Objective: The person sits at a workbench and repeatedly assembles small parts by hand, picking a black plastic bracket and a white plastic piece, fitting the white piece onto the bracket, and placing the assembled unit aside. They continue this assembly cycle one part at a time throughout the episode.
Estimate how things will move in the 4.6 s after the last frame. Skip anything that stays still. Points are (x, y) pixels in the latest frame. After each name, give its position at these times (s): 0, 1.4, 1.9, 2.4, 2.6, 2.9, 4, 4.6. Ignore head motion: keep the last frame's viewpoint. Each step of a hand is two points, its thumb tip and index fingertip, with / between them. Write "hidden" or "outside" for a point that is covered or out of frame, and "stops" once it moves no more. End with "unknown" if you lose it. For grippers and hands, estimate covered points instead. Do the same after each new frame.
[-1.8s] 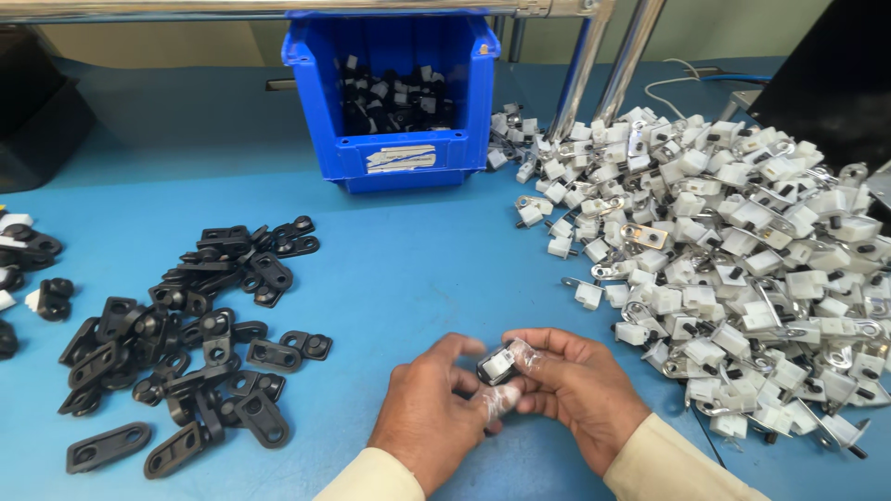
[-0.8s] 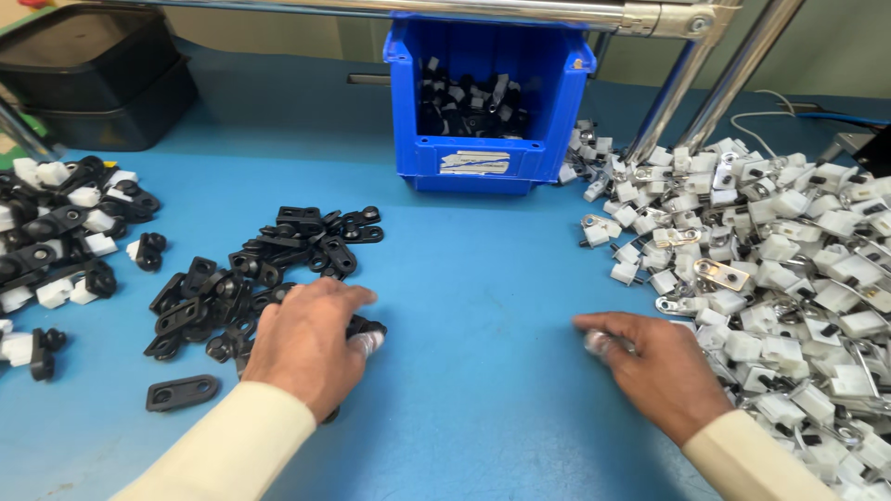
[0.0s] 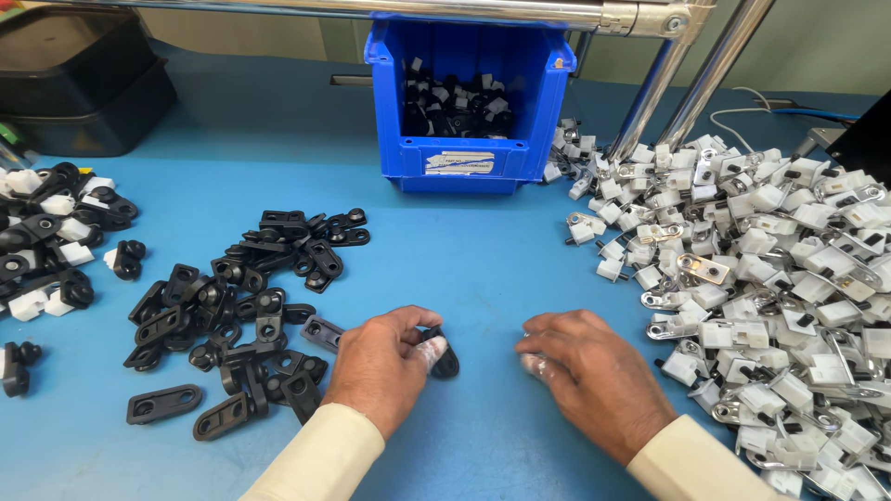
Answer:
black plastic bracket: (440, 355) (488, 382) (480, 377) (491, 387) (496, 385) (486, 373) (483, 362) (472, 353)
white plastic piece with metal tab: hidden (497, 366) (489, 371) (486, 369) (489, 359) (483, 357) (488, 348) (481, 355)
left hand: (443, 344)/(435, 327) (461, 380)/(458, 382) (454, 371)/(464, 391) (470, 364)/(462, 384) (470, 369)/(466, 390) (493, 380)/(467, 404) (476, 372)/(458, 349) (486, 369)/(468, 339)
right hand: (531, 365)/(520, 347) (498, 380)/(501, 339) (495, 387)/(489, 357) (496, 373)/(478, 343) (491, 365)/(478, 340) (494, 365)/(478, 341) (499, 355)/(478, 323) (493, 335)/(483, 342)

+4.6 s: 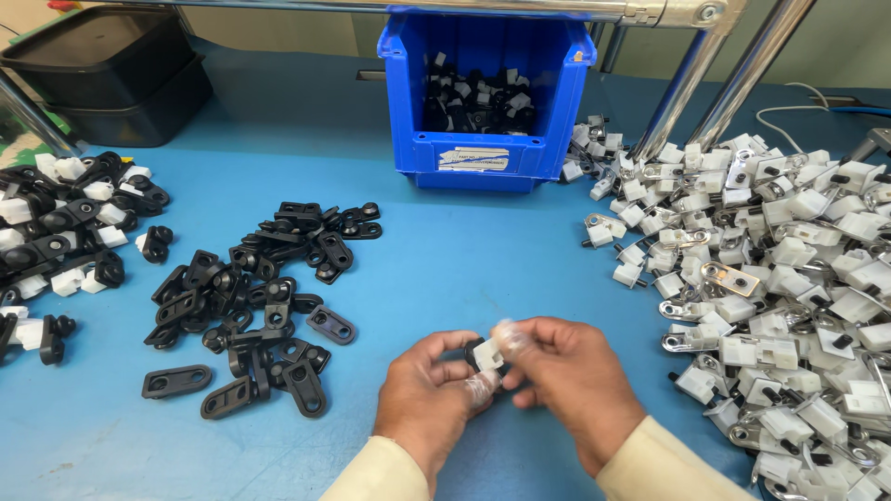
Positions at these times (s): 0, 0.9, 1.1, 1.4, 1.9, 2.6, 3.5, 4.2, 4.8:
black plastic bracket: (476, 354) (482, 363) (486, 367) (487, 361) (483, 353) (513, 350) (506, 363) (509, 372) (505, 359)
white plastic piece with metal tab: (487, 356) (483, 369) (490, 372) (489, 365) (488, 358) (512, 347) (510, 368) (513, 377) (509, 361)
left hand: (493, 371)/(477, 339) (488, 382)/(479, 352) (495, 386)/(486, 355) (496, 382)/(485, 349) (497, 369)/(484, 345) (499, 347)/(506, 353) (515, 366)/(510, 375) (521, 378)/(512, 384) (509, 365)/(505, 376)
right hand: (501, 337)/(492, 343) (513, 394)/(505, 364) (505, 373)/(505, 379) (507, 378)/(510, 385) (515, 368)/(505, 379) (534, 321)/(514, 338) (529, 350)/(516, 366) (526, 340)/(520, 357) (528, 337)/(523, 355)

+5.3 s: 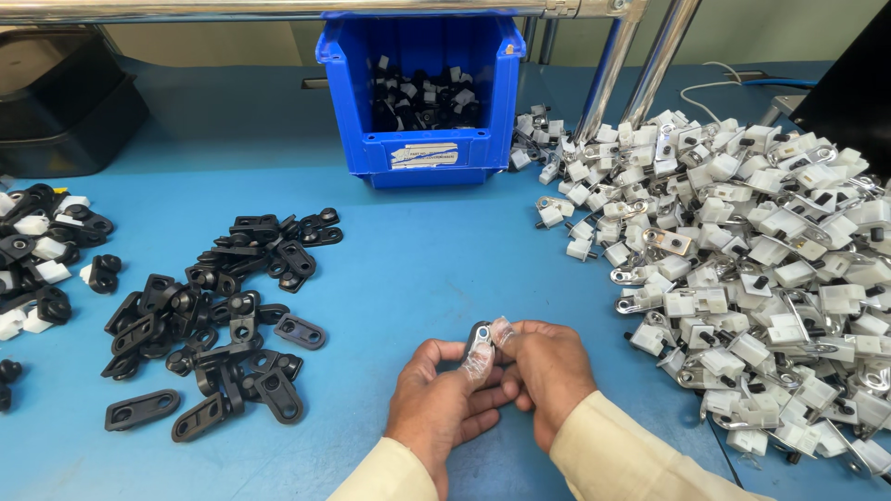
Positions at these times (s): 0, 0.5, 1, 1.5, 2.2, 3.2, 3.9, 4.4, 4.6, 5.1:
black plastic bracket: hidden hidden hidden hidden hidden hidden (392, 352) (428, 380) stops
white plastic piece with metal tab: hidden hidden hidden hidden hidden hidden (527, 304) (525, 310) (522, 307) (580, 315)
left hand: (483, 342)/(481, 357) (485, 341)/(483, 360) (474, 339)/(475, 356) (474, 340)/(485, 358) (477, 341)/(481, 365) (332, 321)/(318, 292) (391, 337)/(392, 321) (426, 368)/(420, 351) (424, 367)/(420, 351) (423, 373)/(412, 355)
right hand: (500, 328)/(492, 340) (493, 338)/(488, 347) (492, 364)/(489, 361) (492, 360)/(492, 369) (523, 354)/(515, 325) (489, 233)/(484, 222) (580, 260)/(574, 248) (517, 316)/(519, 295) (538, 310)/(505, 285) (561, 334)/(576, 312)

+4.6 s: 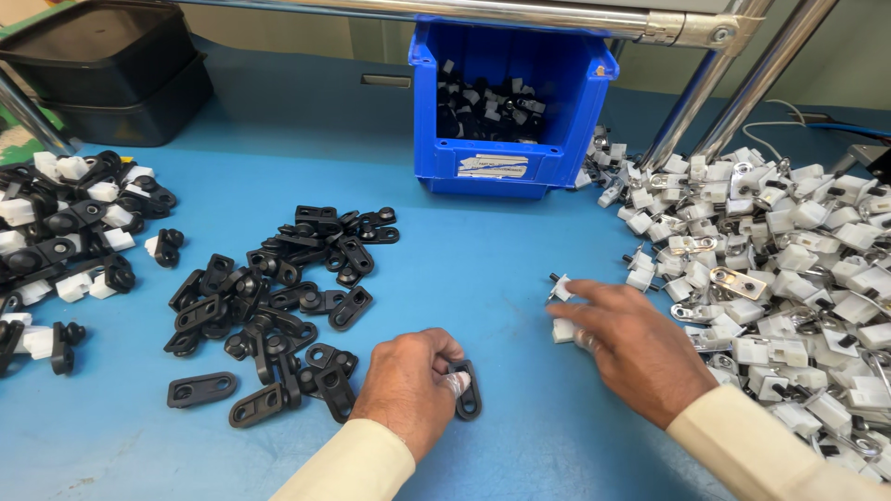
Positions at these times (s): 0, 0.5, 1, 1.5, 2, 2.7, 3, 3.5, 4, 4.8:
black plastic bracket: (466, 391) (465, 394) (463, 394) (522, 393) (514, 394) (513, 396) (514, 386) (511, 388) (503, 396) (500, 386)
white plastic piece with metal tab: (564, 330) (621, 346) (610, 362) (534, 362) (521, 375) (511, 378) (512, 368) (511, 361) (500, 377) (496, 371)
left hand: (463, 380)/(458, 362) (461, 385)/(451, 365) (459, 386)/(441, 379) (504, 373)/(490, 374) (504, 383)/(487, 395) (492, 363)/(491, 382) (519, 392)/(487, 407) (494, 379)/(477, 384) (485, 391)/(468, 400) (507, 398)/(473, 418)
right hand: (585, 336)/(552, 306) (603, 363)/(619, 342) (599, 371)/(615, 344) (536, 377)/(536, 349) (527, 393)/(529, 354) (512, 388)/(510, 357) (523, 370)/(512, 349) (517, 368)/(509, 348) (506, 388)/(497, 354) (501, 373)/(492, 347)

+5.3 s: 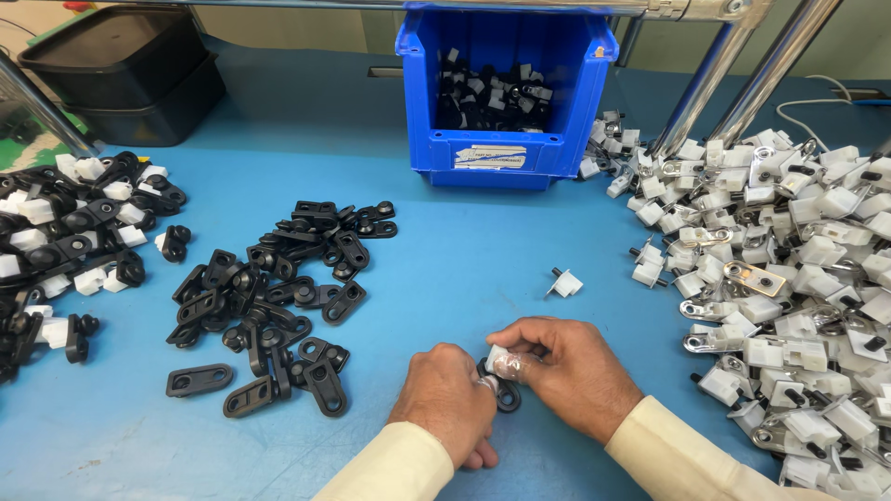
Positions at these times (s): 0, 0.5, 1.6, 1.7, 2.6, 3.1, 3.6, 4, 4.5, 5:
black plastic bracket: (501, 388) (498, 380) (481, 366) (485, 367) (486, 365) (492, 373) (500, 370) (500, 381) (498, 357) (499, 358)
white plastic piece with metal tab: (498, 360) (500, 359) (483, 364) (484, 366) (483, 367) (485, 371) (499, 373) (500, 387) (497, 352) (496, 354)
left hand: (487, 385)/(483, 412) (482, 373)/(491, 387) (494, 383)/(482, 342) (494, 385)/(482, 343) (500, 384)/(487, 343) (502, 379)/(487, 354) (505, 378)/(495, 361) (509, 393)/(498, 381) (483, 356)/(500, 363) (481, 355)/(496, 365)
right hand: (501, 365)/(490, 344) (504, 367)/(492, 335) (510, 343)/(503, 363) (510, 348)/(508, 374) (516, 386)/(511, 382) (523, 364)/(510, 386) (523, 361)/(519, 370) (518, 363)/(515, 369) (529, 345)/(518, 363) (526, 348)/(505, 366)

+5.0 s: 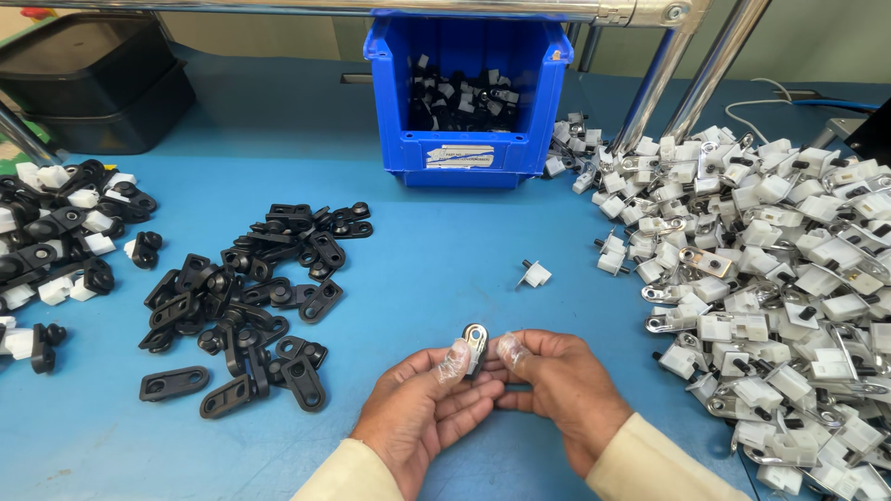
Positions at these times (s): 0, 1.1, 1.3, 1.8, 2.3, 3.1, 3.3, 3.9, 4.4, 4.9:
black plastic bracket: (476, 351) (494, 378) (496, 375) (486, 368) (485, 365) (486, 348) (480, 347) (475, 352) (476, 354) (498, 365)
white plastic piece with metal tab: (473, 347) (496, 376) (498, 377) (493, 370) (492, 367) (485, 349) (480, 348) (471, 351) (471, 350) (497, 361)
left hand: (459, 348)/(474, 358) (504, 371)/(486, 378) (506, 372)/(488, 378) (499, 362)/(483, 381) (496, 360)/(486, 377) (485, 349)/(482, 369) (479, 348)/(477, 370) (470, 348)/(472, 368) (468, 343)/(469, 367) (518, 392)/(486, 356)
right hand: (502, 339)/(483, 358) (507, 347)/(499, 362) (498, 347)/(500, 361) (507, 353)/(504, 367) (497, 337)/(497, 361) (510, 321)/(497, 348) (490, 348)/(487, 358) (500, 411)/(480, 351) (518, 445)/(481, 410) (522, 353)/(511, 336)

